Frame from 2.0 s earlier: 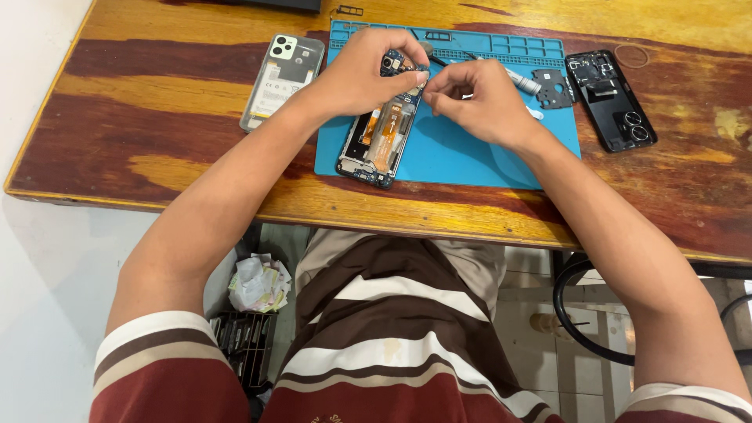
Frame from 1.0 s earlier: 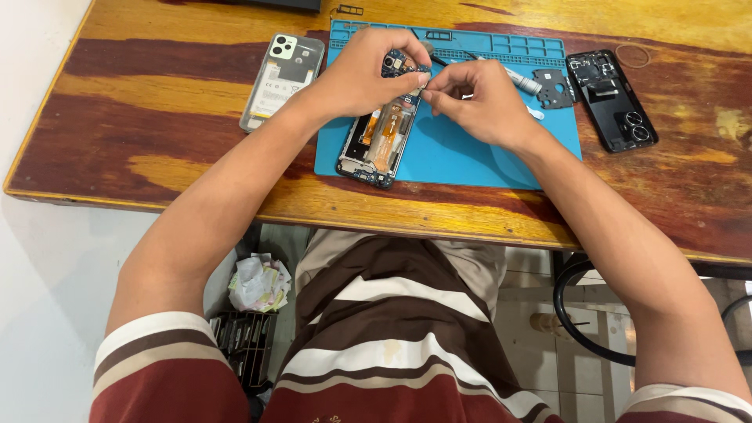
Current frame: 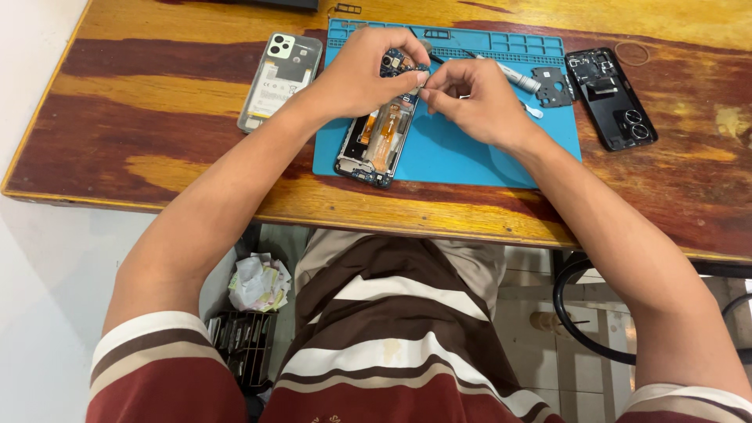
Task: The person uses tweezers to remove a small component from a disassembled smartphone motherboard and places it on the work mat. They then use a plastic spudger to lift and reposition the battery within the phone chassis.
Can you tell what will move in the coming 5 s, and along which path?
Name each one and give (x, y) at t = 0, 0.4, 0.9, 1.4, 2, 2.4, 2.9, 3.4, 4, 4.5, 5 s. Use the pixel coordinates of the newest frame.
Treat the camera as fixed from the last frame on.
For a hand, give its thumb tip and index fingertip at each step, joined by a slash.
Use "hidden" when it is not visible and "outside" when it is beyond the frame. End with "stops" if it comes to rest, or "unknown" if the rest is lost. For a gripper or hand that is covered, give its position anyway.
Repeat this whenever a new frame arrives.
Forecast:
phone motherboard: (403, 71) (404, 69) (403, 69) (405, 72) (417, 82) (407, 89) (399, 84) (401, 95) stops
left hand: (422, 78)/(419, 65) (422, 77)/(419, 65) (425, 78)/(422, 65) (426, 76)/(422, 60) (431, 90)/(421, 60) (423, 54)/(414, 47) (409, 25)/(402, 46) (413, 63)/(403, 46) (412, 64)/(396, 58) (414, 73)/(389, 75) (413, 75)/(389, 74)
right hand: (425, 95)/(425, 98) (423, 96)/(424, 99) (428, 92)/(426, 99) (427, 93)/(422, 100) (431, 95)/(428, 107) (433, 100)/(429, 110) (431, 101)/(426, 109) (430, 111)/(426, 112) (426, 112)/(424, 114) (426, 109)/(428, 107) (428, 96)/(442, 93)

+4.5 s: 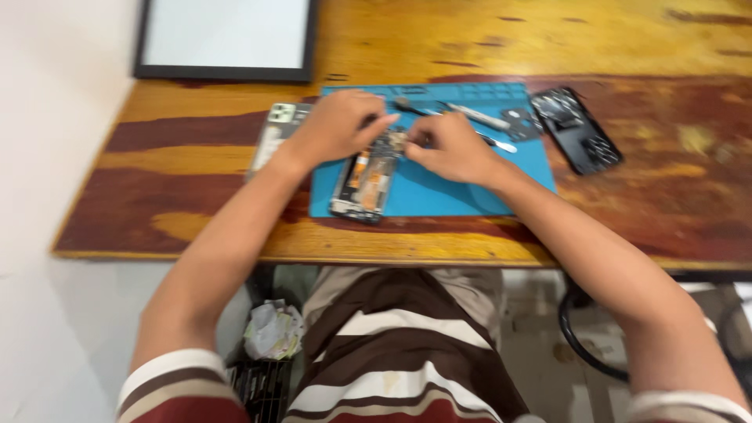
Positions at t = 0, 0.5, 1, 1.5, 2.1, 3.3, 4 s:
left hand: (395, 121)/(375, 124) (394, 123)/(374, 124) (396, 134)/(378, 121) (389, 116)/(373, 115) (390, 133)/(376, 116) (376, 117)/(371, 115) (372, 126)/(368, 121)
right hand: (411, 149)/(413, 147) (411, 138)/(423, 135) (403, 146)/(409, 128) (403, 144)/(411, 145) (405, 134)/(403, 134) (403, 133)/(400, 127) (397, 135)/(399, 125)

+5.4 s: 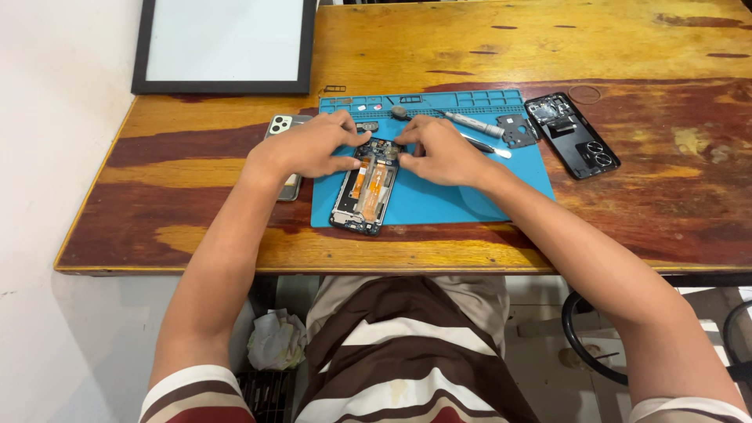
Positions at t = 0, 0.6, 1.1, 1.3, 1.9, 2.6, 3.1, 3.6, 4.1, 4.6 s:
left hand: (359, 165)/(370, 139) (362, 165)/(374, 139) (369, 157)/(375, 134) (384, 160)/(382, 153) (397, 167)/(384, 155) (395, 177)/(387, 156) (368, 158)/(369, 145) (373, 163)/(371, 149) (380, 153)/(376, 143) (376, 143)/(367, 126)
right hand: (401, 160)/(398, 142) (390, 170)/(398, 145) (407, 145)/(411, 126) (432, 127)/(437, 119) (420, 137)/(425, 123) (433, 125)/(437, 116) (420, 149)/(417, 132) (396, 183)/(396, 164) stops

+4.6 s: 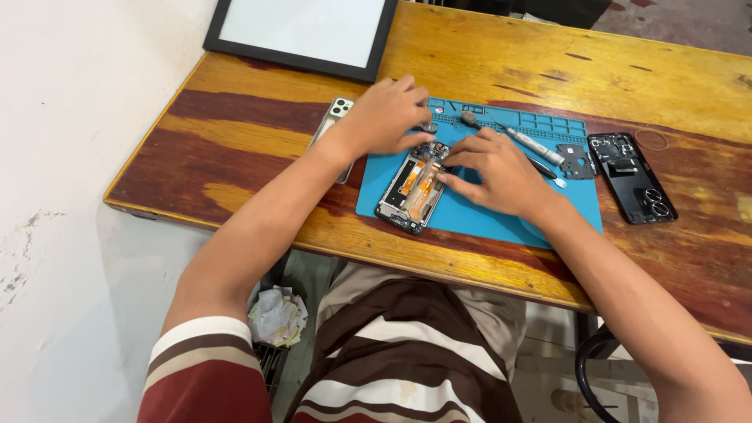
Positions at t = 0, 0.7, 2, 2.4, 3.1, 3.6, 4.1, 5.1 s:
left hand: (431, 142)/(425, 124) (432, 137)/(424, 127) (429, 146)/(428, 137) (418, 156)/(429, 148) (411, 163)/(422, 155) (416, 137)/(418, 126) (407, 156)/(423, 154) (415, 177)/(431, 138)
right hand: (444, 183)/(446, 166) (447, 182)/(450, 162) (452, 179)/(450, 161) (454, 178)/(452, 157) (447, 190)/(454, 169) (464, 170)/(463, 153) (468, 178)/(453, 166) (445, 177)/(434, 159)

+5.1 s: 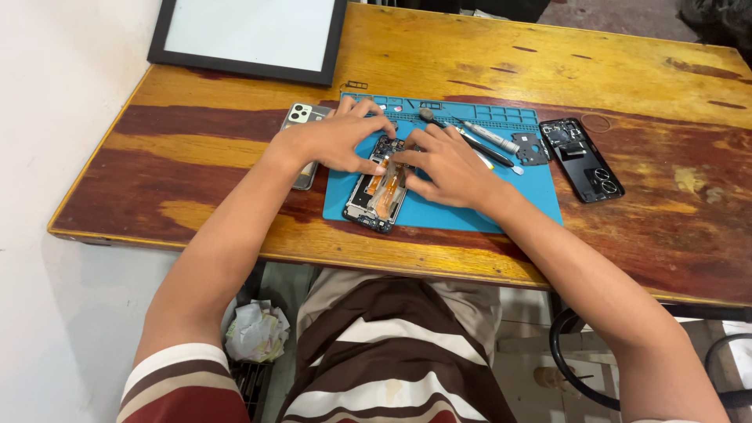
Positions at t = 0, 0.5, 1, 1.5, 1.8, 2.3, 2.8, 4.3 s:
black-handled cleaning brush: (472, 141) (472, 141) (472, 141) (456, 120) (429, 145) (455, 160) (437, 149) (444, 158)
left hand: (379, 179)/(392, 139) (378, 179)/(391, 136) (380, 178)/(394, 136) (378, 182)/(390, 158) (378, 180)/(379, 165) (380, 180)/(388, 160) (379, 181)/(398, 165) (381, 183)/(397, 175)
right hand: (407, 177)/(395, 160) (403, 175)/(395, 159) (479, 136)/(483, 128) (474, 122)/(476, 122) (439, 143)/(446, 146) (468, 158)/(479, 165) (446, 150)/(450, 149) (445, 162)/(452, 162)

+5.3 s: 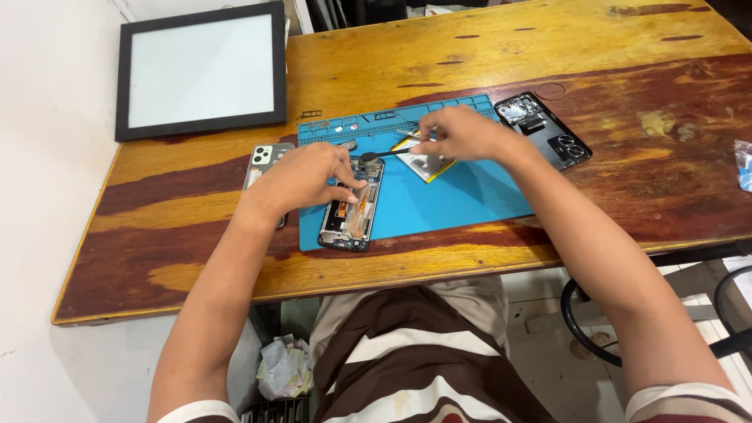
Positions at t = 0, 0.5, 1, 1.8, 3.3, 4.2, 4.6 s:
black-handled cleaning brush: (408, 150) (407, 151) (412, 149) (397, 153) (397, 160) (392, 168) (406, 161)
right hand: (413, 155)/(428, 148) (411, 155)/(433, 151) (416, 153)/(437, 150) (403, 155)/(428, 147) (404, 158)/(421, 157) (398, 166)/(420, 164) (415, 158)/(434, 155)

